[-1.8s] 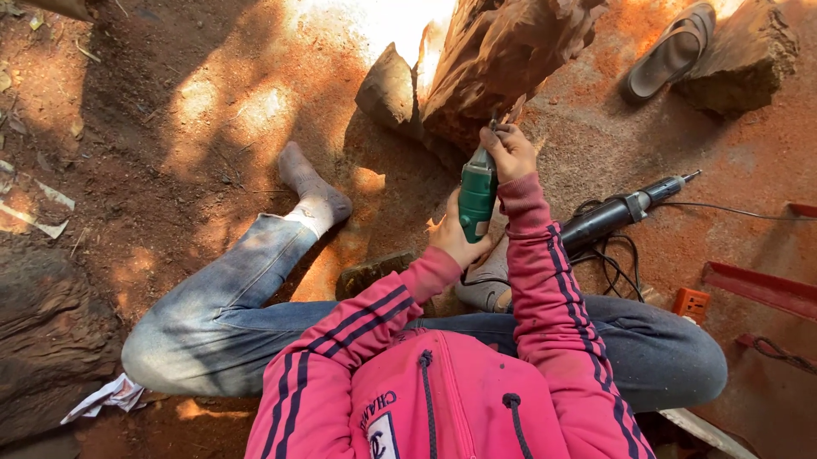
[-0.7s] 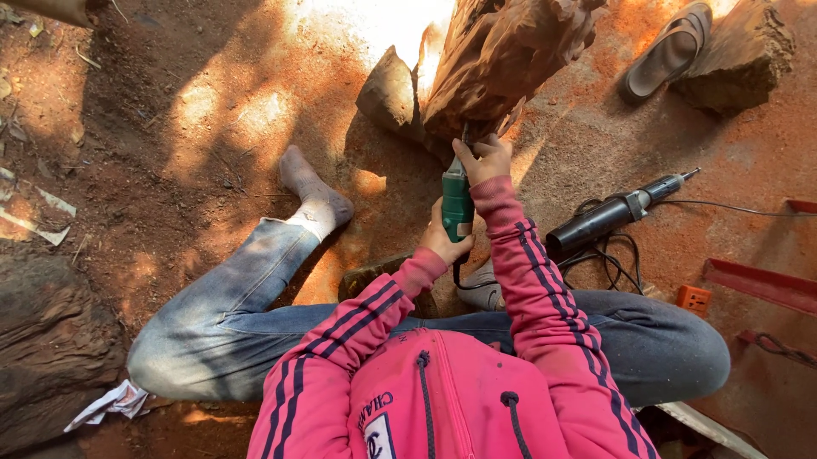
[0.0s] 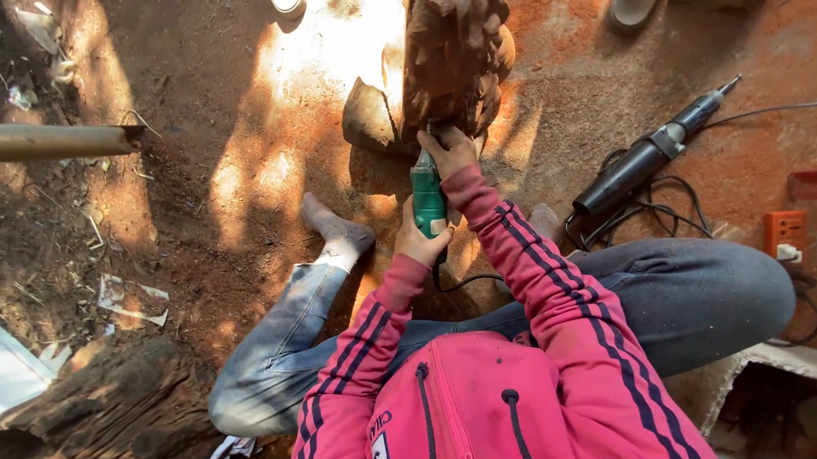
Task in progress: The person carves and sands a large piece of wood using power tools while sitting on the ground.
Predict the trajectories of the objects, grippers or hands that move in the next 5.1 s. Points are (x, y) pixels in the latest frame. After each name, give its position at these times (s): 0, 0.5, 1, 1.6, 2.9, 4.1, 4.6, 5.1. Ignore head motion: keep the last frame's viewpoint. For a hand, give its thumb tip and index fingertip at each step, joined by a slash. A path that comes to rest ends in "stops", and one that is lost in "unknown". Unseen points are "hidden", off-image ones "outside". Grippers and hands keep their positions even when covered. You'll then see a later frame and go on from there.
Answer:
green rotary carving tool: (428, 194) (427, 192) (421, 193) (420, 193) (423, 182) (394, 184) (393, 180) (397, 193)
left hand: (453, 228)/(416, 194) (456, 227)/(414, 193) (445, 227)/(404, 193) (444, 227)/(405, 188) (428, 224)/(405, 185) (394, 223)/(373, 181) (403, 226)/(369, 178) (417, 235)/(375, 194)
right hand: (416, 130)/(430, 140) (412, 126)/(423, 142) (410, 127)/(428, 150) (412, 129)/(426, 147) (422, 127)/(442, 145) (401, 124)/(402, 140) (400, 113)/(396, 130) (392, 130)/(389, 151)

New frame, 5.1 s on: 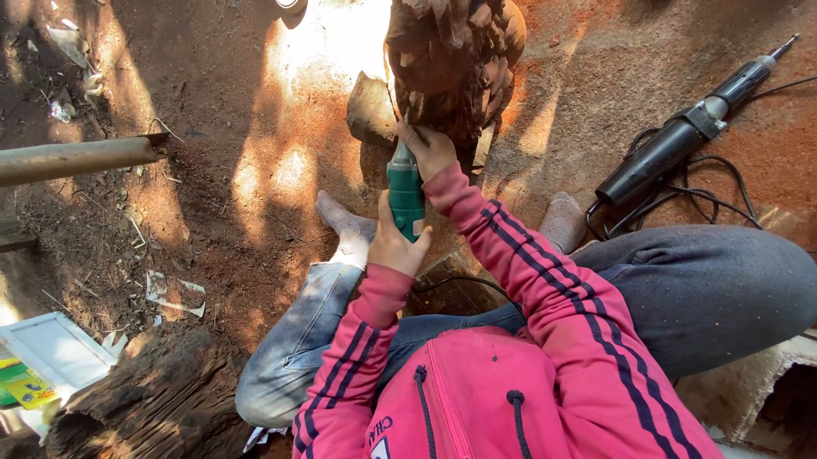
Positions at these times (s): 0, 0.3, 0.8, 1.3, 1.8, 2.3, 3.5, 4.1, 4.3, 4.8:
green rotary carving tool: (406, 190) (413, 193) (418, 192) (412, 191) (404, 194) (379, 189) (429, 167) (438, 167) (441, 151) (438, 155)
left hand: (428, 231)/(383, 192) (442, 228)/(397, 195) (453, 221)/(399, 194) (441, 231)/(382, 180) (430, 236)/(378, 182) (390, 240)/(360, 172) (455, 206)/(410, 157) (461, 209)/(418, 157) (450, 197)/(422, 140) (452, 195)/(421, 143)
right hand: (396, 126)/(396, 146) (395, 121)/(405, 142) (397, 121)/(410, 148) (399, 119)/(401, 142) (390, 124)/(394, 140) (382, 121)/(386, 140) (418, 99)/(422, 117) (431, 98)/(434, 113) (452, 78)/(453, 102) (443, 86)/(454, 103)

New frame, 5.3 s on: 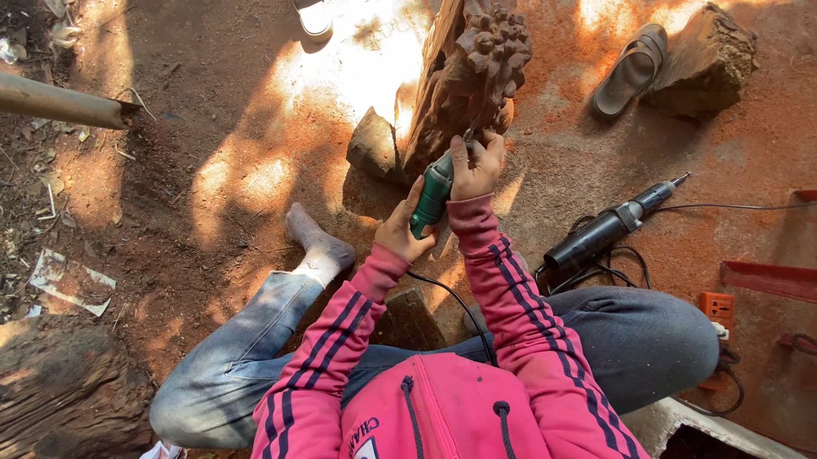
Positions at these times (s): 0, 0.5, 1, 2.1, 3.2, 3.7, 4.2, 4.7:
green rotary carving tool: (434, 193) (432, 190) (437, 189) (426, 184) (394, 161) (364, 156) (384, 156) (379, 160)
left hand: (433, 232)/(421, 178) (441, 227)/(419, 174) (449, 227)/(421, 176) (441, 224)/(414, 163) (390, 226)/(394, 130) (373, 221)/(373, 121) (383, 218)/(392, 122) (381, 221)/(389, 126)
right hand: (455, 137)/(459, 156) (446, 133)/(454, 148) (451, 132)/(459, 147) (446, 116)/(456, 144) (427, 99)/(408, 113) (400, 90)/(386, 98) (419, 95)/(399, 98) (415, 98)/(391, 100)

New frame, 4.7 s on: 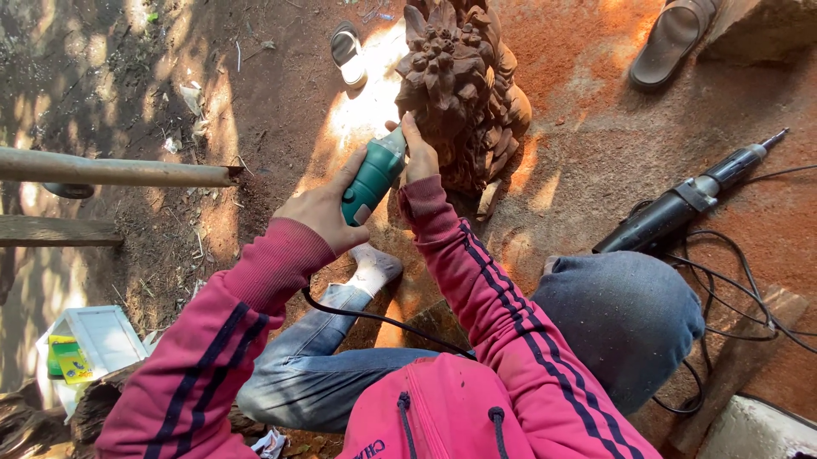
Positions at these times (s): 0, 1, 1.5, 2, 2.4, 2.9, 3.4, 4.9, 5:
green rotary carving tool: (374, 177) (381, 186) (374, 206) (400, 263) (425, 225) (538, 202) (552, 187) (439, 182) (401, 189)
left hand: (364, 228)/(363, 148) (381, 238)/(366, 169) (391, 254)/(350, 192) (429, 296)/(378, 253) (438, 273)/(406, 210) (610, 217)/(596, 190) (614, 210)/(602, 194) (434, 232)/(416, 154) (402, 235)/(388, 158)
right hand: (406, 118)/(394, 125) (399, 117)/(381, 138) (364, 139)/(365, 163) (379, 207)/(392, 218) (425, 168)/(425, 185) (475, 142)/(502, 140) (488, 134)/(520, 126) (479, 106)/(462, 125) (441, 126)/(428, 133)

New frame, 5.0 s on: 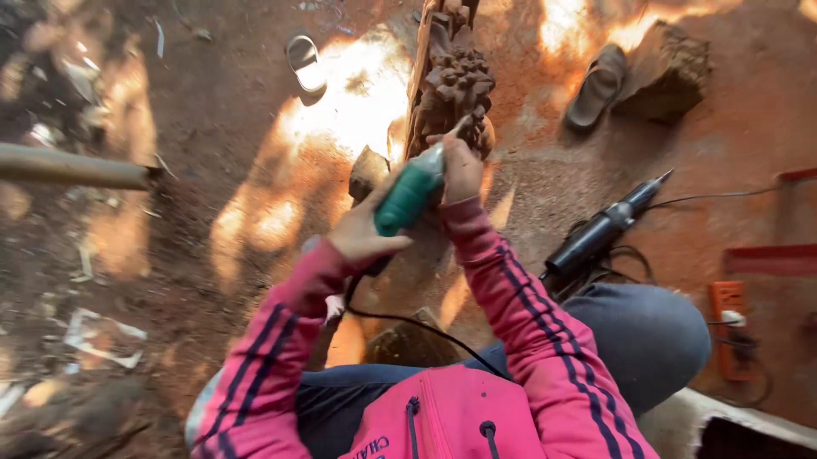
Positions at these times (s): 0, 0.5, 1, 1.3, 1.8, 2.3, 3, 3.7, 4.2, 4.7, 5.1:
green rotary carving tool: (410, 193) (396, 191) (392, 191) (394, 189) (387, 188) (386, 191) (418, 191) (474, 201) (453, 232) (408, 201) (393, 194)
left hand: (422, 237)/(406, 160) (405, 237)/(399, 159) (404, 236)/(392, 157) (406, 241)/(396, 157) (404, 236)/(392, 155) (402, 241)/(391, 159) (447, 235)/(404, 159) (521, 224)/(452, 166) (484, 266)/(426, 203) (430, 246)/(394, 170) (422, 237)/(378, 161)
right hand: (448, 134)/(430, 141) (434, 136)/(419, 144) (428, 135)/(406, 142) (432, 138)/(408, 144) (423, 134)/(402, 139) (421, 138)/(399, 145) (429, 115)/(411, 138) (451, 118)/(439, 147) (443, 157)/(436, 178) (422, 128)/(404, 149) (395, 118)/(387, 145)

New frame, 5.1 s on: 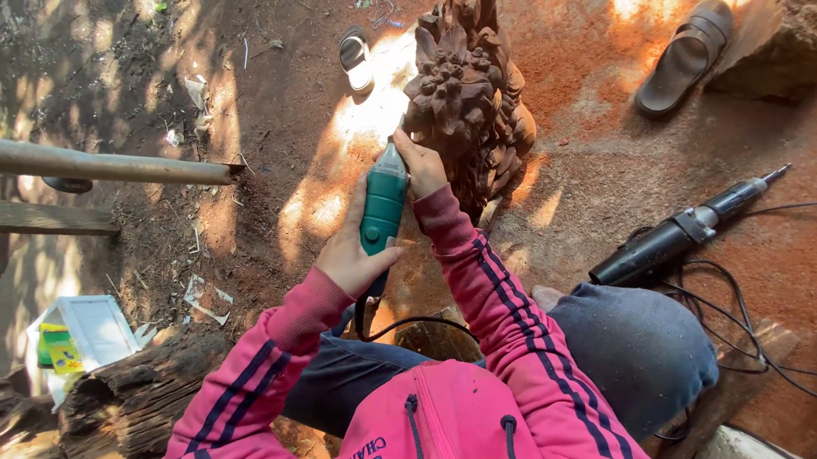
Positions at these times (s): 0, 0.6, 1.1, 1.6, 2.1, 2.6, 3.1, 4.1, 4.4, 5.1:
green rotary carving tool: (383, 204) (372, 203) (402, 248) (451, 217) (446, 213) (432, 218) (439, 230) (426, 240) (426, 236) (419, 234)
left hand: (405, 250)/(365, 173) (392, 251)/(352, 178) (426, 273)/(383, 227) (470, 248)/(438, 197) (453, 251)/(424, 194) (443, 255)/(417, 197) (462, 257)/(426, 214) (441, 270)/(409, 223) (448, 262)/(416, 218) (440, 260)/(409, 218)
right hand: (389, 127)/(384, 154) (376, 128)/(371, 147) (381, 198)/(390, 205) (445, 162)/(447, 173) (460, 159)/(458, 176) (424, 155)/(433, 189) (424, 178)/(430, 194) (423, 191)/(434, 198) (421, 183)/(430, 199) (414, 187)/(429, 203)

